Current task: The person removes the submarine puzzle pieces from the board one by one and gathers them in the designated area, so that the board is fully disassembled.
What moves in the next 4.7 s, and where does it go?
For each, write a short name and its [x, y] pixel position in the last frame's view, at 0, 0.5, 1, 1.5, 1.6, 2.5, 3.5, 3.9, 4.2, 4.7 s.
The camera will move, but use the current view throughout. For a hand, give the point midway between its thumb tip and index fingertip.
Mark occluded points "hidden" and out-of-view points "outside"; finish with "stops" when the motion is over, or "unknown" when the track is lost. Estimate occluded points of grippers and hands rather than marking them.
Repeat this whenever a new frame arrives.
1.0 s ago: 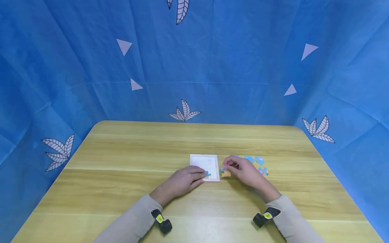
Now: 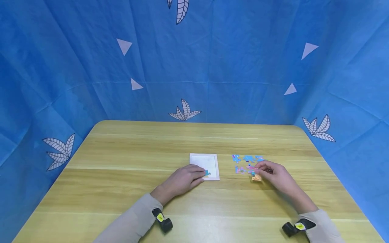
orange corner puzzle piece with teal tab: [256, 177] [268, 181] [269, 182] [268, 182] [268, 182] hidden [268, 183] stops
right hand: [255, 169] [266, 173] [267, 174] [266, 173] [266, 173] [250, 170] [210, 168] [206, 170] stops

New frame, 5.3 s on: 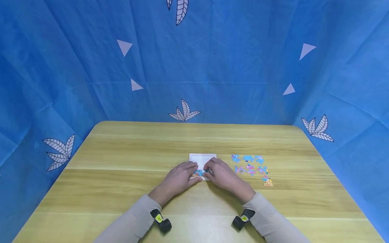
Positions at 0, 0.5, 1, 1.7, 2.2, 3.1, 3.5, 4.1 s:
light blue edge puzzle piece: [202, 174] [202, 173] [203, 174] [210, 171] [226, 172] [249, 175] [254, 178] [254, 180]
right hand: [205, 172] [206, 170] [207, 169] [214, 167] [228, 168] [250, 170] [254, 173] [254, 175]

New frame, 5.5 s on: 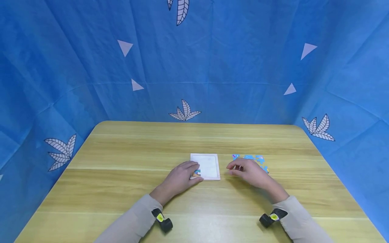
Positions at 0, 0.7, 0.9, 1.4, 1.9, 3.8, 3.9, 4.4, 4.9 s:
blue and orange corner puzzle piece: [197, 173] [197, 173] [197, 173] [195, 172] [195, 172] [237, 170] [239, 172] [243, 176] [243, 179]
right hand: [229, 170] [205, 168] [201, 167] [197, 168] [198, 167] [237, 163] [238, 164] [241, 170] [241, 172]

